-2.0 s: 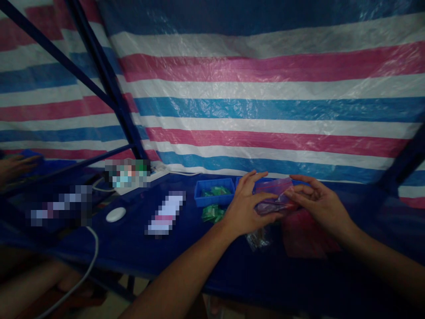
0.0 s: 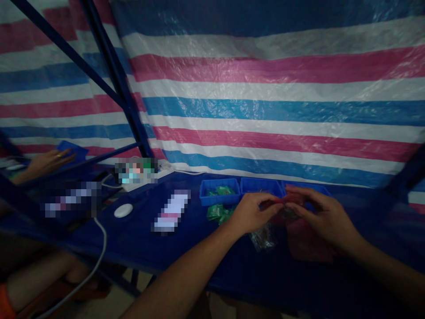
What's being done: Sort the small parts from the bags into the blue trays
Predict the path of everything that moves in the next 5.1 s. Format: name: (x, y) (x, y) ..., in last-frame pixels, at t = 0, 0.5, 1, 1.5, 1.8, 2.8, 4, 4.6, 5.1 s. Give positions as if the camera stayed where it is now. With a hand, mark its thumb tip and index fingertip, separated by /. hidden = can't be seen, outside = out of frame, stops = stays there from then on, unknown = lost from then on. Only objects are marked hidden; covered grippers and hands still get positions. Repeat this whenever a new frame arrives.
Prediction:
pink zip bag of small parts: (287, 206) (286, 205) (289, 210) (286, 206) (284, 207) (278, 194) (281, 203) (280, 208) (282, 209)
left hand: (285, 207)/(286, 206) (284, 205)/(283, 201) (286, 210)/(285, 207) (285, 209)/(284, 202) (282, 202)/(283, 203) (275, 194)/(267, 182) (280, 200)/(278, 200) (282, 202)/(280, 201) (282, 203)/(280, 203)
right hand: (289, 205)/(287, 191) (292, 203)/(289, 190) (294, 203)/(292, 190) (295, 200)/(293, 191) (294, 202)/(290, 191) (294, 199)/(294, 187) (291, 200)/(287, 201) (294, 198)/(290, 197) (294, 200)/(290, 198)

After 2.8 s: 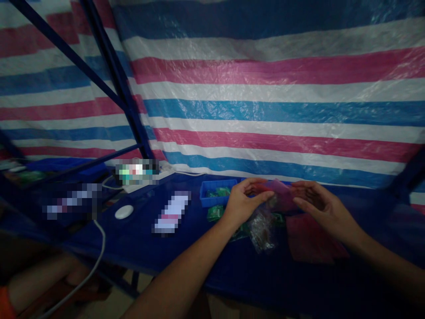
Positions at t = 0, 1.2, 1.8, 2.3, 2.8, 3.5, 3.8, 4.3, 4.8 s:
pink zip bag of small parts: (278, 196) (281, 205) (280, 209) (282, 210) (280, 210) (283, 209) (286, 203) (299, 179) (312, 175)
left hand: (275, 195)/(267, 183) (280, 201)/(278, 201) (282, 203)/(280, 203) (282, 204)/(280, 204) (282, 207)/(277, 195) (280, 203)/(281, 205) (285, 208)/(284, 199) (272, 194)/(267, 176) (279, 218)/(274, 217)
right hand: (294, 200)/(294, 188) (291, 202)/(287, 202) (294, 200)/(290, 198) (294, 201)/(290, 199) (292, 200)/(289, 197) (289, 202)/(292, 197) (293, 194)/(293, 193) (304, 187)/(299, 177) (311, 179)/(310, 167)

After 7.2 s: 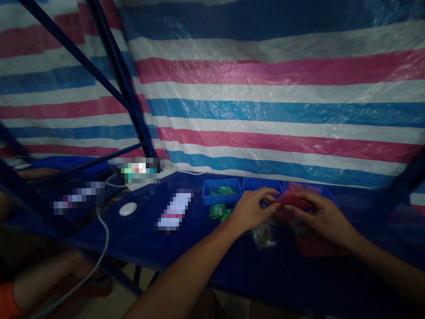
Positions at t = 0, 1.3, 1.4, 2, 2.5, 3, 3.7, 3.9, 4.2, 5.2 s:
pink zip bag of small parts: (292, 206) (285, 202) (285, 205) (286, 198) (285, 201) (285, 194) (325, 186) (333, 185) (307, 179) (304, 193)
left hand: (282, 207)/(283, 195) (281, 201)/(285, 185) (281, 199)/(282, 182) (281, 203)/(285, 202) (286, 208)/(284, 202) (279, 196)/(273, 189) (274, 203)/(277, 201) stops
right hand: (289, 207)/(285, 198) (291, 203)/(292, 191) (293, 201)/(295, 196) (294, 204)/(294, 194) (297, 200)/(296, 197) (299, 195)/(299, 188) (332, 175)/(329, 174) (334, 172)/(332, 171) (323, 177)/(319, 172) (304, 212)/(296, 201)

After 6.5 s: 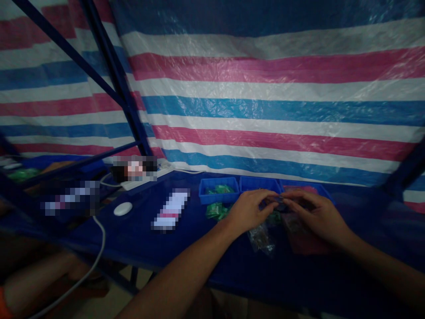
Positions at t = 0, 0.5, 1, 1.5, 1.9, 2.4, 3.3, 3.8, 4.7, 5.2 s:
small clear parts bag: (280, 206) (283, 203) (278, 201) (282, 205) (280, 204) (277, 204) (275, 199) (281, 205) (282, 184) hidden
left hand: (279, 207)/(281, 199) (279, 201)/(280, 192) (274, 202)/(278, 192) (280, 204)/(279, 200) (279, 198)/(281, 201) (275, 203)/(276, 190) (278, 200)/(275, 197) (282, 209)/(283, 199) (278, 204)/(273, 206) (271, 196)/(261, 208)
right hand: (285, 203)/(282, 197) (290, 203)/(288, 199) (285, 204)/(283, 190) (285, 202)/(286, 197) (286, 204)/(286, 199) (283, 205)/(282, 190) (285, 205)/(280, 202) (284, 203)/(283, 195) (288, 190)/(284, 186) (276, 226)/(266, 218)

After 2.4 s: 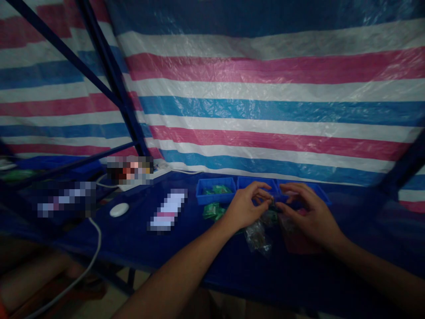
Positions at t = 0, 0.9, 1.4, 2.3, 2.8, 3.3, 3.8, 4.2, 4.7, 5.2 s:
small clear parts bag: (274, 205) (271, 200) (278, 205) (279, 184) hidden hidden hidden hidden hidden hidden
small clear parts bag: hidden hidden hidden hidden (268, 218) (280, 206) (276, 206) (277, 207) (275, 206) (278, 202)
left hand: (272, 204)/(273, 190) (274, 200)/(272, 197) (279, 209)/(280, 199) (275, 204)/(269, 206) (268, 196)/(258, 208) (279, 207)/(277, 199) (276, 205)/(276, 205) (278, 209)/(278, 210) (272, 209)/(273, 206) (275, 202)/(281, 201)
right hand: (279, 205)/(279, 190) (281, 206)/(276, 202) (281, 204)/(279, 195) (285, 190)/(281, 187) (273, 227)/(263, 219) (282, 203)/(277, 201) (280, 205)/(277, 202) (281, 206)/(280, 204) (278, 207)/(274, 198) (285, 203)/(281, 202)

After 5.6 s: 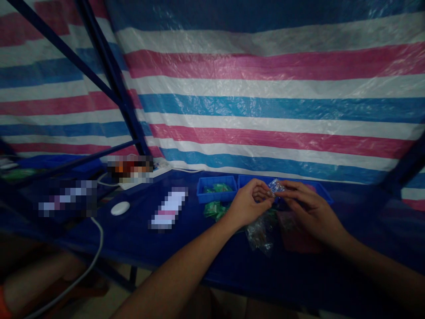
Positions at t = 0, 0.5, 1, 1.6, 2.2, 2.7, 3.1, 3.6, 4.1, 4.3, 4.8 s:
small clear parts bag: (276, 189) (267, 193) (269, 190) hidden hidden hidden hidden hidden hidden hidden hidden
small clear parts bag: hidden hidden hidden (264, 215) (279, 201) (276, 198) (276, 199) (280, 193) (273, 194) (271, 196) (279, 203)
left hand: (277, 202)/(269, 193) (272, 194)/(271, 191) (267, 187)/(265, 185) (262, 193)/(256, 189) (273, 199)/(273, 191) (275, 204)/(279, 190) (275, 206)/(278, 193) (277, 203)/(278, 193) (271, 199)/(273, 195) (268, 196)/(271, 194) (277, 202)/(278, 202)
right hand: (286, 200)/(275, 194) (284, 205)/(271, 195) (280, 209)/(267, 197) (271, 227)/(260, 216) (282, 200)/(281, 196) (279, 205)/(279, 192) (280, 205)/(279, 193) (283, 199)/(284, 190) (285, 199)/(281, 190) (284, 199)/(280, 191) (283, 201)/(282, 196)

